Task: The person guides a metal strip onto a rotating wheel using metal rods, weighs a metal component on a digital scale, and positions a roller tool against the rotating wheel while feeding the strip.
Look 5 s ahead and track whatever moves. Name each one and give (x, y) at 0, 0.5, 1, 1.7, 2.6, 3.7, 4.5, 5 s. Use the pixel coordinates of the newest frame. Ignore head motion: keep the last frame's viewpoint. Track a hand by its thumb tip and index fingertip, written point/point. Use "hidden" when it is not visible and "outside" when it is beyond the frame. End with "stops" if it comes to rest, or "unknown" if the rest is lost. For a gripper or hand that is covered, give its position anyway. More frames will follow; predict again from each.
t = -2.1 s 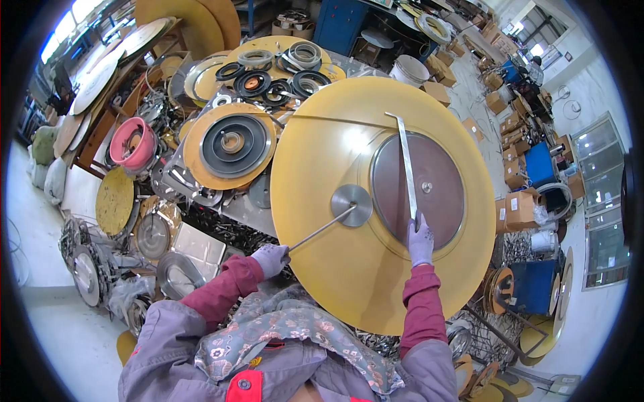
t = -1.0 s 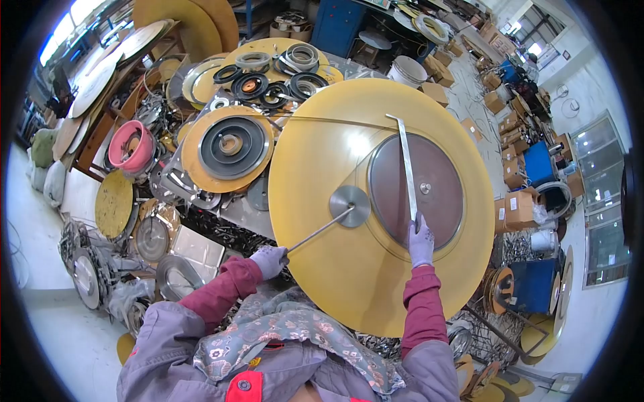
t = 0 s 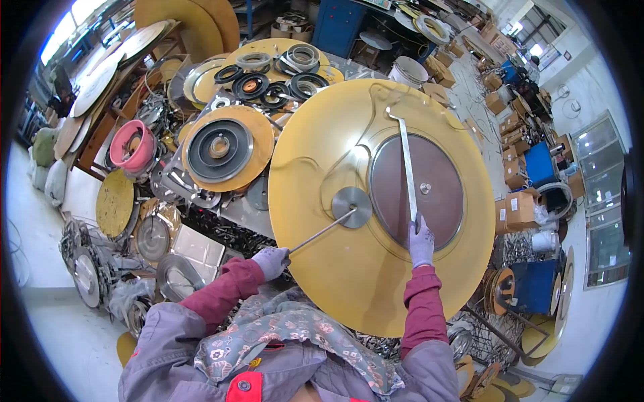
metal rod with round roller disc: (342, 216) (332, 211) (316, 200) (315, 205) (321, 200) (318, 203) (327, 207) (329, 203)
flat metal bar with hooked end: (409, 171) (396, 196) (341, 232) (348, 211) (411, 188) (317, 127) (335, 132) (395, 130)
left hand: (289, 262)/(284, 258) (285, 262)/(280, 259) (270, 254)/(265, 252) (266, 260)/(261, 258) (279, 253)/(274, 251) (274, 255)/(271, 254) (280, 257)/(276, 255) (280, 254)/(276, 252)
right hand: (414, 223)/(419, 215) (397, 274)/(404, 260) (358, 308)/(366, 292) (355, 295)/(362, 279) (408, 281)/(420, 268) (377, 160)/(376, 142) (384, 165)/(388, 149) (437, 175)/(439, 160)

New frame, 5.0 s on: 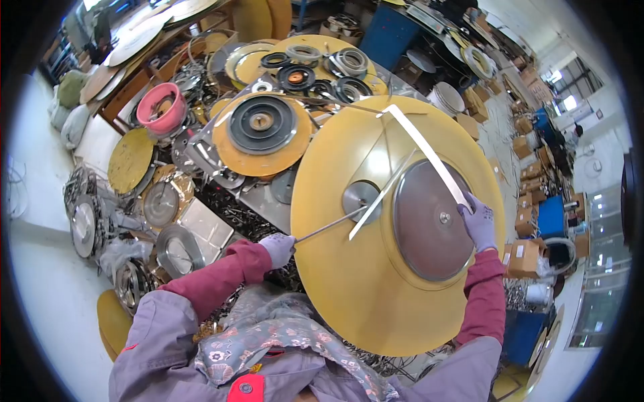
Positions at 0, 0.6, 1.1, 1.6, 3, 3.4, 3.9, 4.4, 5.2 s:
metal rod with round roller disc: (353, 212) (359, 205) (360, 201) (355, 201) (365, 214) (366, 208) (368, 189) (359, 195) (367, 201)
flat metal bar with hooked end: (433, 156) (501, 262) (475, 332) (434, 348) (435, 192) (436, 192) (402, 318) (430, 226) (441, 194)
left hand: (294, 251)/(289, 248) (298, 241)/(292, 239) (301, 233)/(296, 229) (293, 229)/(290, 226) (311, 253)/(305, 251) (311, 247)/(305, 246) (312, 223)/(307, 222) (302, 231)/(296, 229) (311, 242)/(306, 240)
right hand: (463, 208)/(468, 194) (489, 301)/(497, 299) (455, 379)/(461, 376) outside (428, 240)/(433, 233) (429, 241)/(435, 234) (384, 390)/(390, 388) (420, 296)/(432, 288) (435, 240)/(439, 233)

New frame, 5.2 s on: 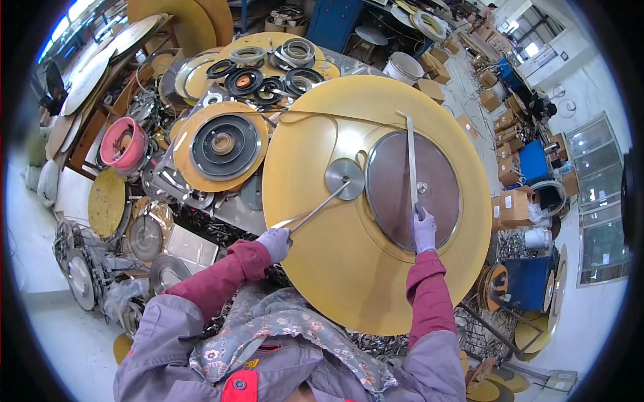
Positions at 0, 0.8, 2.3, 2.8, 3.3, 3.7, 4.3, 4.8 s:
metal rod with round roller disc: (337, 190) (329, 159) (326, 199) (325, 198) (322, 183) (328, 169) stops
flat metal bar with hooked end: (413, 166) (402, 295) (490, 223) (481, 223) (491, 247) (497, 274) (447, 270) (403, 296)
left hand: (291, 243)/(285, 242) (282, 204)/(277, 204) (274, 252)/(273, 249) (273, 252)/(271, 248) (269, 236)/(266, 232) (279, 221)/(272, 219) (281, 211)/(275, 209) (280, 211)/(273, 210)
right hand: (415, 213)/(419, 205) (400, 368)/(407, 365) (491, 267)/(493, 270) (475, 265)/(481, 266) (478, 283)/(485, 283) (486, 303)/(491, 306) (442, 340)/(445, 338) (420, 364)/(425, 358)

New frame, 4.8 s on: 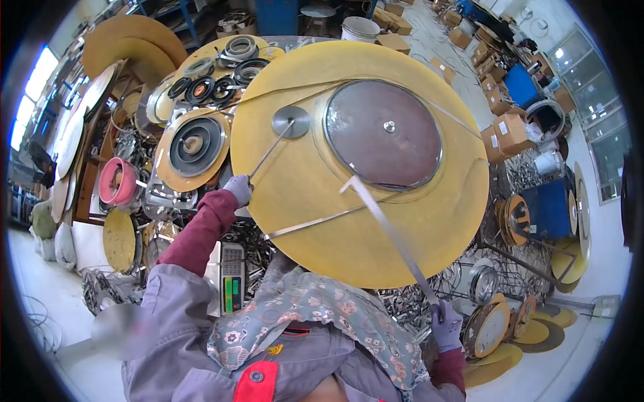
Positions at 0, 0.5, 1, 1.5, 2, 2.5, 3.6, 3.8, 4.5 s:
flat metal bar with hooked end: (396, 239) (414, 222) (407, 244) (349, 257) (459, 143) (452, 125) (400, 241) (385, 225) (369, 131)
left hand: (251, 186)/(246, 188) (251, 188)/(247, 188) (252, 187)/(247, 189) (250, 186)/(245, 187) (255, 190)/(250, 190) (256, 191)/(252, 190) (253, 180)/(249, 183) (256, 178)/(251, 182) (266, 199)/(264, 209)
right hand: (437, 311)/(440, 303) (444, 301)/(448, 295) (437, 318)/(442, 311) (421, 306)/(425, 298) (462, 214)/(463, 212) (463, 170)/(467, 165) (445, 320)/(448, 312) (431, 304)/(434, 296) (407, 196)/(409, 190)

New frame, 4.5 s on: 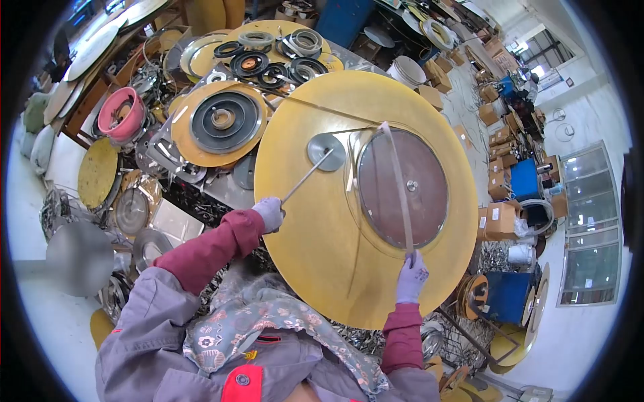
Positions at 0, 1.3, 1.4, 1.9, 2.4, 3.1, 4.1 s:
metal rod with round roller disc: (321, 161) (330, 174) (329, 175) (331, 175) (326, 178) (322, 174) (322, 186)
flat metal bar with hooked end: (401, 188) (451, 234) (440, 252) (435, 241) (446, 222) (401, 162) (398, 168)
left hand: (284, 212)/(276, 221) (276, 219)/(271, 216) (276, 223)/(269, 220) (279, 224)/(272, 225) (277, 227)/(271, 226) (279, 226)/(270, 225) (279, 233)/(269, 233)
right hand: (410, 258)/(414, 253) (431, 281)/(433, 276) (421, 292)/(420, 289) (420, 271)/(415, 270) (431, 255)/(427, 254) (398, 214)/(402, 208) (394, 220)/(398, 213)

